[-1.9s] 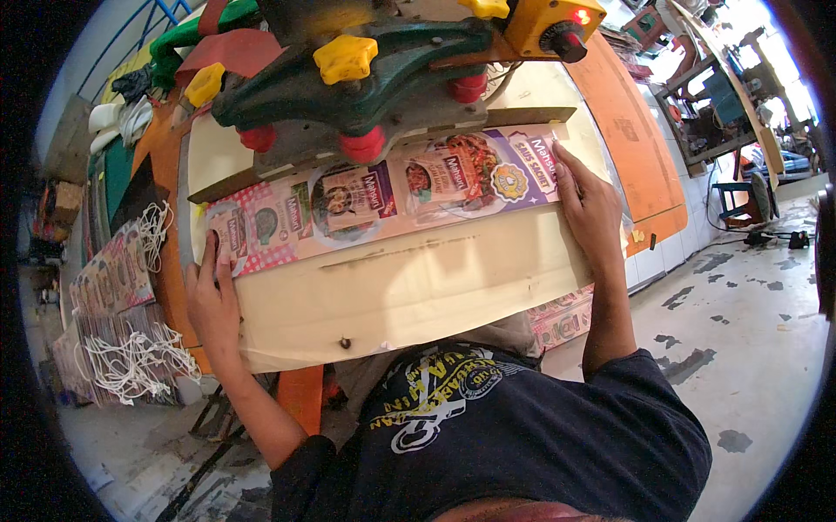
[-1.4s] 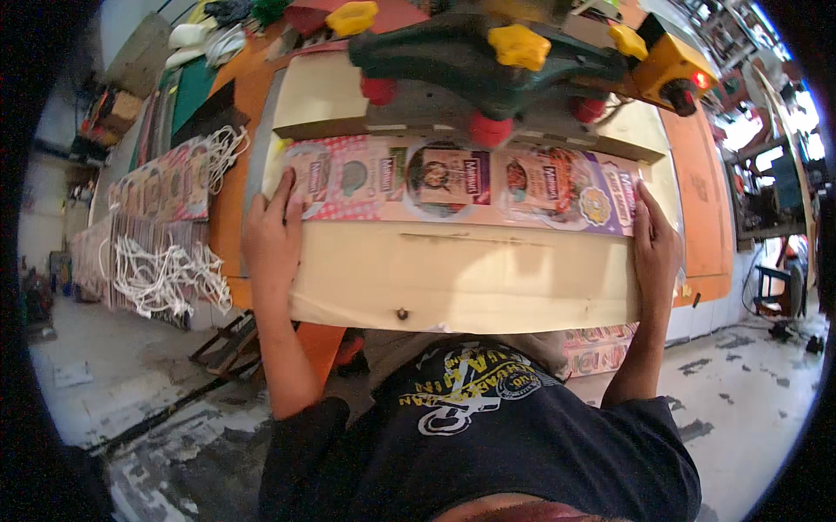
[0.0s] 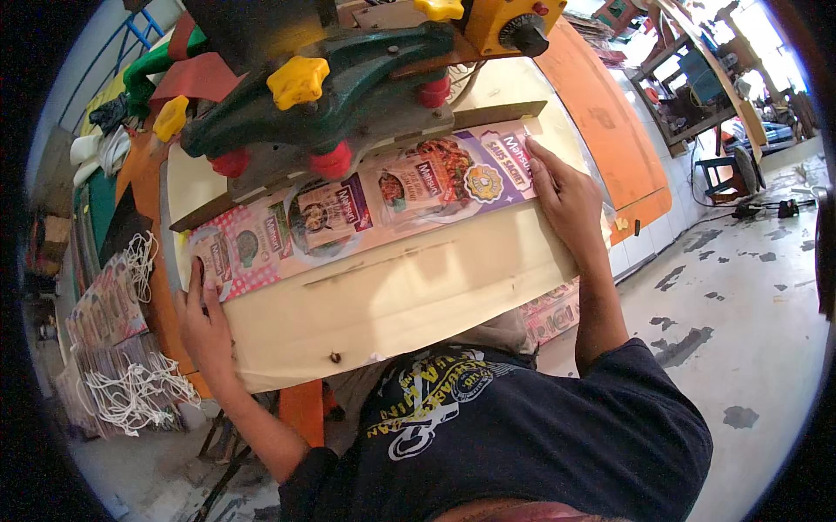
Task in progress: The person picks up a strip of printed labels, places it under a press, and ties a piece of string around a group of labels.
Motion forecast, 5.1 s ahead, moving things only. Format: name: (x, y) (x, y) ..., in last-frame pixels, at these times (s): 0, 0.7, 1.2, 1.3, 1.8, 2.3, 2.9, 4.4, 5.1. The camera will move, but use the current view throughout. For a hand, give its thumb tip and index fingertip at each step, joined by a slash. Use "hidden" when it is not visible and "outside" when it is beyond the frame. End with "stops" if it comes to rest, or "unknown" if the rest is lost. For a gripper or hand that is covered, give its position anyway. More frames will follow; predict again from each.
printed sauce label strip: (363, 209) (357, 210) (353, 209) (354, 210) (359, 227) (380, 255) (374, 269) (385, 274) (386, 281)
left hand: (207, 283)/(197, 259) (196, 278)/(186, 255) (189, 260)/(184, 240) (190, 260)/(183, 241) (183, 278)/(178, 256) (179, 309)/(178, 297) (409, 232)/(407, 200) (517, 202)/(501, 192) (523, 198)/(500, 210)
right hand: (535, 164)/(533, 144) (542, 158)/(544, 132) (546, 147)/(540, 124) (549, 146)/(543, 125) (560, 153)/(552, 126) (574, 169)/(556, 168) (505, 220)/(499, 210) (492, 236)/(487, 223) (489, 247)/(480, 212)

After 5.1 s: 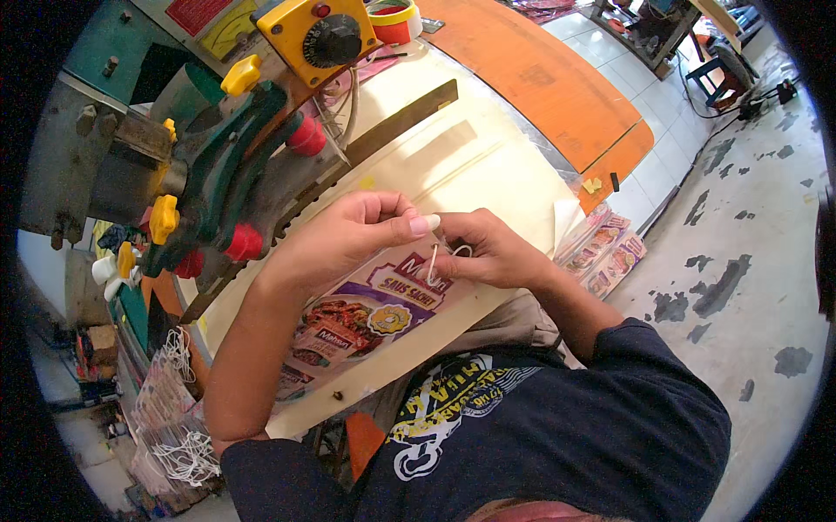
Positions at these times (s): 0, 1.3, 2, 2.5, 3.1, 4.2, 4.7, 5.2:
left hand: (429, 218)/(420, 234) (399, 198)/(399, 200) (435, 227)/(417, 223) (436, 218)/(417, 225) (435, 221)/(414, 223) (428, 209)/(434, 233) (420, 213)/(434, 226) (390, 183)/(405, 215)
right hand: (430, 269)/(415, 237) (431, 261)/(443, 247) (434, 264)/(417, 238) (433, 260)/(428, 248) (430, 264)/(423, 245) (431, 266)/(442, 251) (433, 271)/(431, 254) (433, 266)/(438, 252)

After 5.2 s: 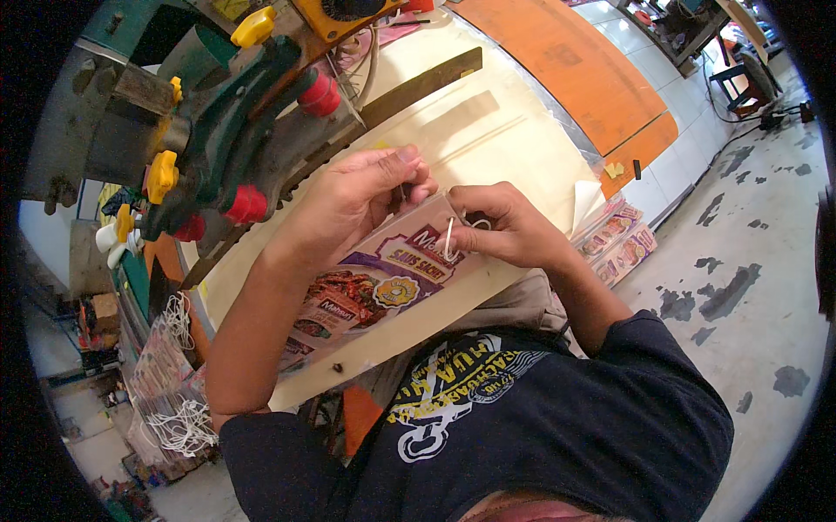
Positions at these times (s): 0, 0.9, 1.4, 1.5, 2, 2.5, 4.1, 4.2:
printed sauce label strip: (342, 303) (364, 247) (380, 216) (357, 226) (290, 309) (289, 298) (409, 220) (400, 226)
thin clear plastic strip: (411, 193) (136, 340) (134, 345) hidden hidden hidden (211, 388) (211, 393)
left hand: (408, 145)/(422, 180) (88, 356)/(99, 367) (107, 403)/(114, 386) (117, 388)/(130, 361) (272, 322)/(252, 307) (214, 320)/(209, 320) (171, 408)/(176, 398) (175, 413)/(178, 403)
right hand: (447, 238)/(453, 224) (636, 94)/(621, 68) (642, 78)/(626, 61) (635, 78)/(616, 62) (569, 74)/(546, 62) (570, 79)/(546, 61) (632, 70)/(617, 67) (629, 72)/(614, 70)

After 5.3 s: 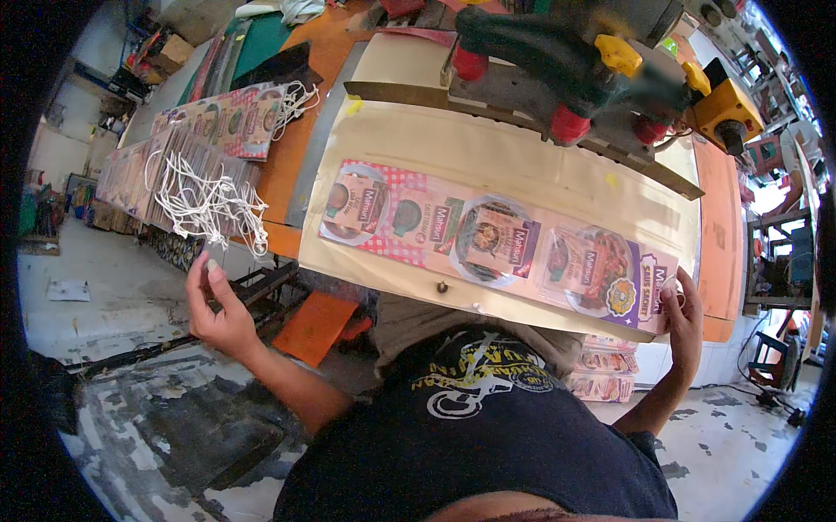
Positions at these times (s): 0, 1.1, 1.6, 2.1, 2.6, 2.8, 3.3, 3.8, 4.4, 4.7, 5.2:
printed sauce label strip: (219, 120) (225, 116) (296, 124) (343, 109) (287, 102) (259, 133) (270, 155) (320, 162) (489, 261) (525, 279) (546, 279)
left hand: (209, 265)/(202, 252) (278, 147)/(293, 138) (343, 169)/(357, 147) (386, 188)/(365, 150) (323, 221)/(306, 173) (289, 244)/(269, 197) (296, 278)/(272, 223) (308, 299)/(303, 269) (311, 318)/(318, 309) (310, 298)/(323, 277) (372, 199)/(347, 213)
right hand: (667, 288)/(670, 268) (674, 283)/(668, 271) (689, 267)/(688, 253) (697, 268)/(701, 249) (696, 262)/(700, 242) (693, 255)/(696, 236) (682, 240)/(685, 220) (670, 220)/(669, 196) (759, 276)/(717, 190) (701, 260)/(690, 222) (710, 253)/(697, 244)

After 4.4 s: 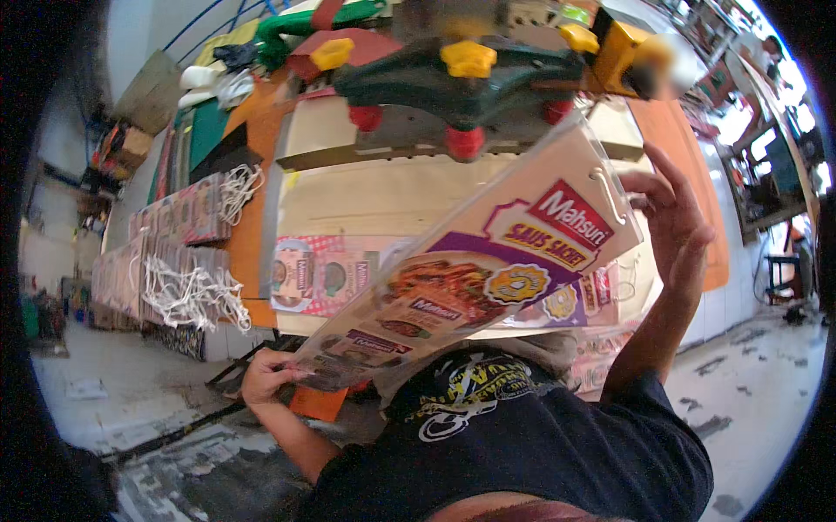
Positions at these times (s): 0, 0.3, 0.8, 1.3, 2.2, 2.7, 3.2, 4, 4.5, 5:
printed sauce label strip: (451, 287) (456, 304) (467, 304) (460, 287) (445, 210) (450, 205) (446, 211) (461, 206) stops
left hand: (299, 378)/(303, 369) (288, 361)/(295, 341) (302, 272)/(291, 287) (281, 256)/(272, 225) (304, 203)/(300, 196) (308, 203)/(300, 195) (303, 206)/(296, 197) (294, 205)/(286, 194) stops
right hand: (706, 224)/(636, 146) (640, 228)/(624, 190) (663, 211)/(649, 206) (693, 218)/(678, 214) (627, 187)/(629, 160) (623, 190)/(622, 173) (617, 187)/(615, 174) (609, 191)/(616, 186) (612, 196)/(616, 194) (617, 197)/(621, 192)

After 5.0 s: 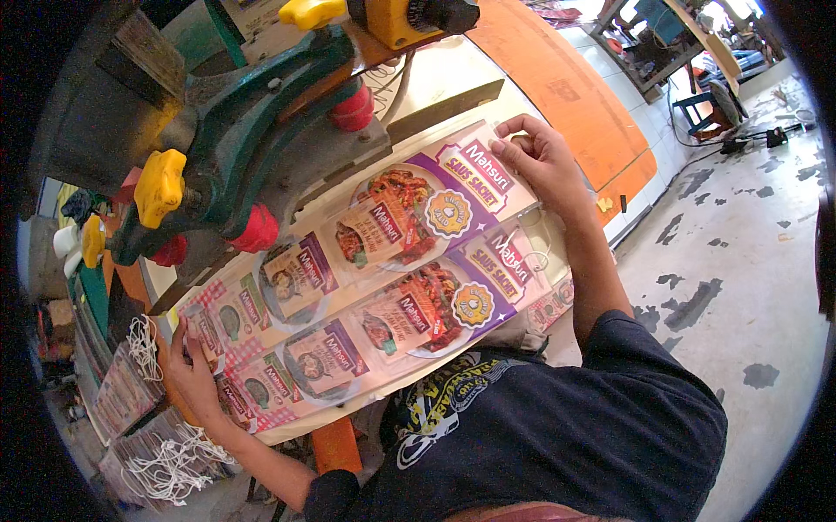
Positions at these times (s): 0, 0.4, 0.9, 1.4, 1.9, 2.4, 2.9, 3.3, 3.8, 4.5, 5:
printed sauce label strip: (332, 256) (329, 253) (328, 251) (328, 252) (329, 253) (329, 256) (320, 257) (317, 254) (316, 251) (314, 254) (325, 249)
right hand: (496, 146)/(499, 137) (496, 153)/(488, 135) (485, 157)/(476, 141) (484, 155)/(478, 141) (485, 153)/(478, 140) (488, 155)/(480, 141) (491, 147)/(486, 135) (488, 141)/(484, 129) (492, 137)/(485, 123) (493, 140)/(486, 127) (485, 147)/(482, 132)

